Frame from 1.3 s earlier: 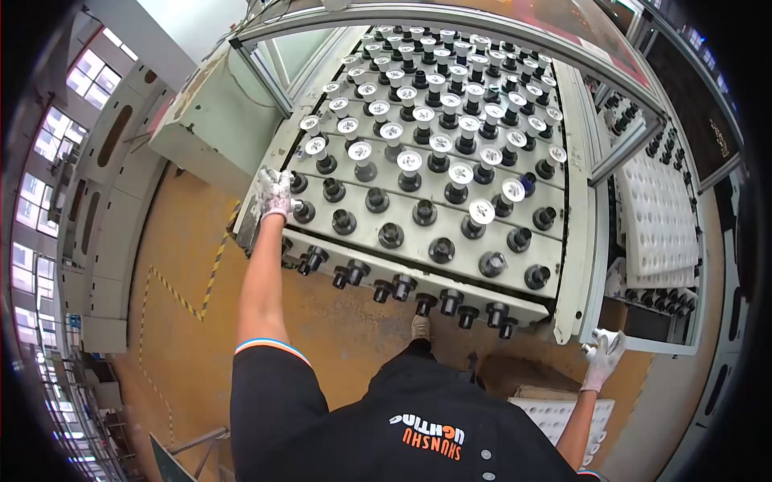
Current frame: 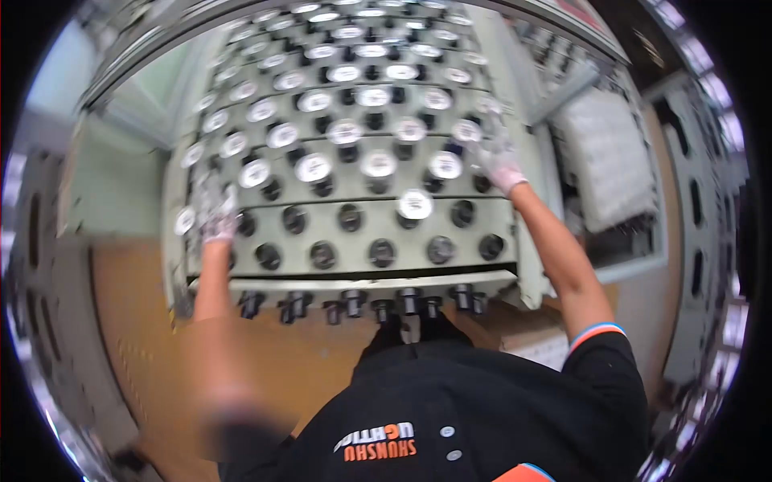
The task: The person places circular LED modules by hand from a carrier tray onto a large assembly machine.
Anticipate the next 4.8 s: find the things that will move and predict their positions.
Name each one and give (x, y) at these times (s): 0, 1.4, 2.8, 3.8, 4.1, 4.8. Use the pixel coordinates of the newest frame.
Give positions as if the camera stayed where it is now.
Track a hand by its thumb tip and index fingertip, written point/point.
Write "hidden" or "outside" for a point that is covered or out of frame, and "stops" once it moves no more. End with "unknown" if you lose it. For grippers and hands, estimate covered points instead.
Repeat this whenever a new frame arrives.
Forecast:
bunch of white LED modules: hidden (553, 332) (542, 360) (272, 182) (278, 183) hidden
bunch of white LED modules: hidden (601, 383) (591, 380) (530, 211) (478, 173) (530, 194)
left hand: (229, 189)/(212, 170) (556, 335)/(555, 333) (546, 363)/(545, 348) (288, 184)/(275, 168) (297, 186)/(281, 165) (361, 162)/(365, 125)
right hand: (470, 144)/(490, 110) (580, 378)/(588, 374) (582, 374)/(591, 371) (516, 214)/(532, 189) (462, 190)/(474, 156) (510, 195)/(511, 183)

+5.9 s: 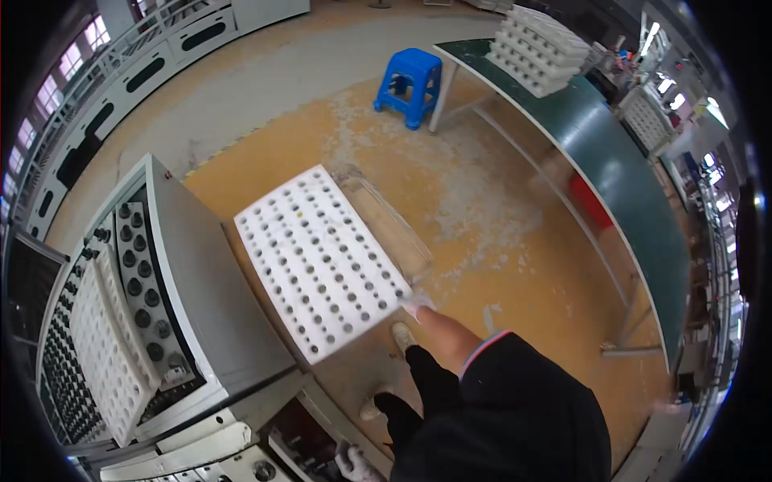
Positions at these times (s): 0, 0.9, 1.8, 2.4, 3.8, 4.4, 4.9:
empty white foam tray: (321, 263) (80, 301) hidden hidden hidden hidden (96, 312)
stack of foam trays with LED modules: (539, 51) (539, 51) (539, 51) (539, 51) (556, 70) (563, 113) (560, 139)
left hand: (352, 449)/(344, 443) (133, 398)/(138, 381) (399, 216)/(396, 225) (428, 84)/(423, 87) (500, 101)/(501, 107) (492, 58)/(494, 60) unknown
right hand: (399, 298)/(413, 292) (343, 350)/(318, 336) (544, 305)/(543, 307) (524, 97)/(519, 102) (535, 124)/(532, 126) (545, 180)/(541, 183) (497, 193)/(491, 196)

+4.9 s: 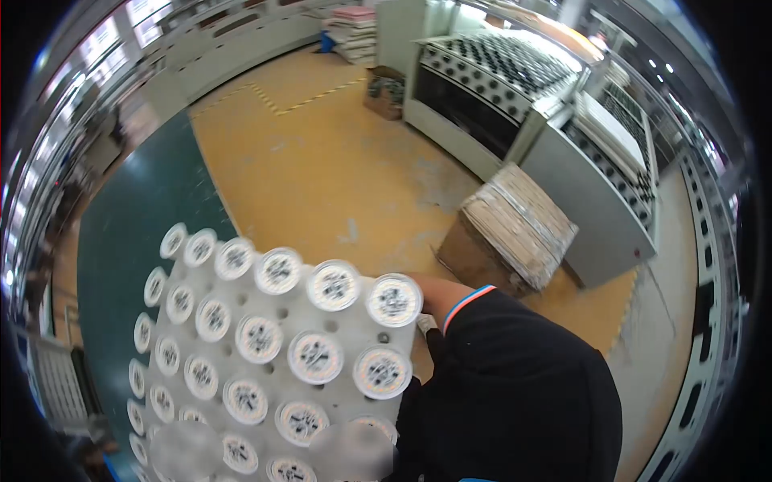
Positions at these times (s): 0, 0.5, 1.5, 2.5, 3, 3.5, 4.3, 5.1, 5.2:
stack of foam trays with LED modules: (265, 368) (314, 307) (474, 202) (496, 272) (552, 216) stops
bunch of white LED modules: hidden hidden hidden hidden hidden hidden (499, 82) (447, 42) (451, 37)
right hand: (396, 285)/(400, 284) (430, 267)/(432, 268) (570, 310)/(568, 315) (512, 376)/(506, 377) (500, 168)/(507, 176) (503, 152)/(514, 159) (488, 132)/(507, 143) (511, 122)/(525, 125) (504, 120)/(518, 119)

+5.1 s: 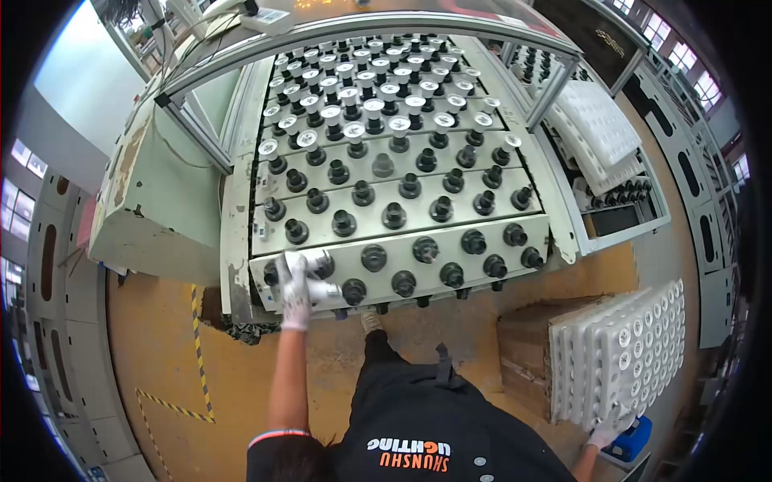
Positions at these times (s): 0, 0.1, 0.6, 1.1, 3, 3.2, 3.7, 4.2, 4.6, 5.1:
bunch of white LED modules: (308, 275) (278, 226) (277, 162) (282, 147) hidden hidden hidden hidden hidden hidden
bunch of white LED modules: (618, 416) (604, 399) (467, 181) (432, 149) hidden hidden hidden hidden hidden hidden
bunch of white LED modules: hidden hidden hidden hidden (634, 341) (624, 348) (607, 271) (350, 159) (354, 159) hidden
bunch of white LED modules: hidden hidden hidden hidden hidden hidden (634, 406) (631, 309) (507, 145) (493, 151)
left hand: (302, 257)/(297, 250) (273, 211)/(266, 205) (296, 174)/(286, 164) (289, 160)/(267, 138) (624, 353)/(641, 345) (618, 362)/(634, 356) (616, 285)/(616, 266) (365, 163)/(350, 154) (370, 170)/(353, 145) (412, 140)/(398, 111)
right hand: (617, 406)/(634, 406) (597, 392)/(619, 389) (458, 186)/(474, 165) (422, 158)/(429, 137) (624, 407)/(639, 400) (629, 402)/(647, 392) (624, 405)/(638, 395) (625, 301)/(638, 293) (498, 151)/(506, 134) (483, 155)/(489, 139)

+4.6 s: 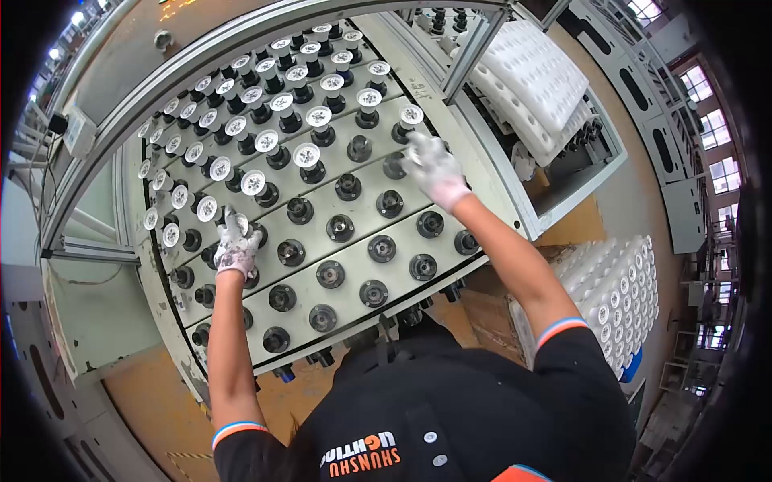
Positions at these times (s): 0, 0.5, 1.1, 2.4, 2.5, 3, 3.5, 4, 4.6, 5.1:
bunch of white LED modules: (416, 154) (401, 151) (436, 151) hidden hidden hidden hidden hidden hidden hidden
bunch of white LED modules: hidden hidden hidden (605, 329) (602, 323) (525, 286) (151, 269) (187, 270) stops
bunch of white LED modules: hidden hidden hidden hidden hidden (610, 343) (372, 282) (189, 229) (208, 240) (213, 243)
left hand: (257, 234)/(230, 207) (292, 181)/(263, 153) (306, 175)/(282, 149) (596, 335)/(611, 323) (594, 334)/(608, 323) (537, 296)/(530, 269) (160, 258)/(146, 258) (199, 272)/(182, 258) (192, 290)/(160, 276) (222, 273)/(201, 247)
right hand: (405, 165)/(412, 138) (390, 160)/(394, 137) (427, 149)/(427, 144) (597, 354)/(612, 338) (591, 352)/(606, 339) (614, 344)/(628, 333) (381, 300)/(372, 257) (188, 245)/(184, 224) (204, 255)/(200, 239) (212, 259)/(207, 249)

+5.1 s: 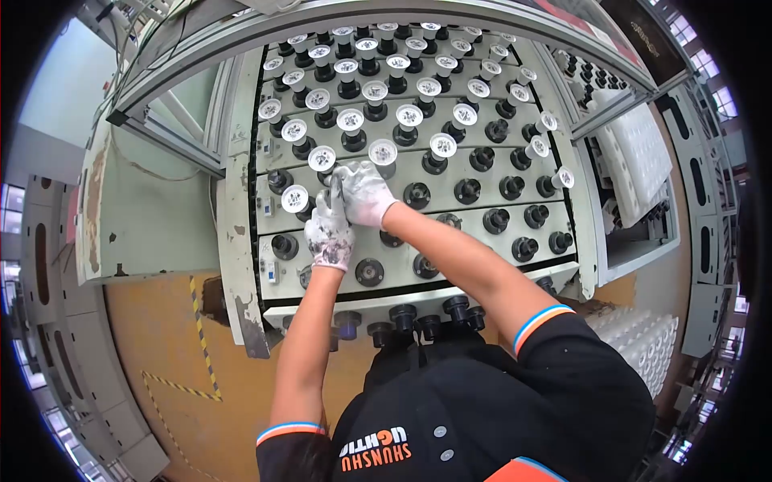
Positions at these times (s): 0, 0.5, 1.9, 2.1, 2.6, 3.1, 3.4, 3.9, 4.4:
bunch of white LED modules: (346, 181) (519, 278) hidden hidden hidden hidden hidden hidden hidden
bunch of white LED modules: hidden hidden (645, 318) (525, 232) (391, 161) (421, 161) (423, 160) (423, 160) hidden
bunch of white LED modules: hidden hidden (621, 417) (632, 425) (631, 251) (481, 123) (486, 125) (506, 151) (585, 239)
left hand: (341, 215)/(332, 180) (347, 199)/(336, 183) (655, 335)/(656, 320) (562, 231)/(544, 214) (420, 170)/(406, 150) (451, 168)/(419, 131) (478, 127)/(464, 95) (484, 150)/(484, 115) (490, 142)/(483, 120)
right hand: (340, 197)/(335, 185) (509, 288)/(512, 275) (615, 418)/(628, 411) (633, 413)/(645, 412) (627, 255)/(636, 237) (474, 134)/(476, 113) (483, 140)/(487, 111) (500, 156)/(497, 155) (575, 242)/(578, 234)

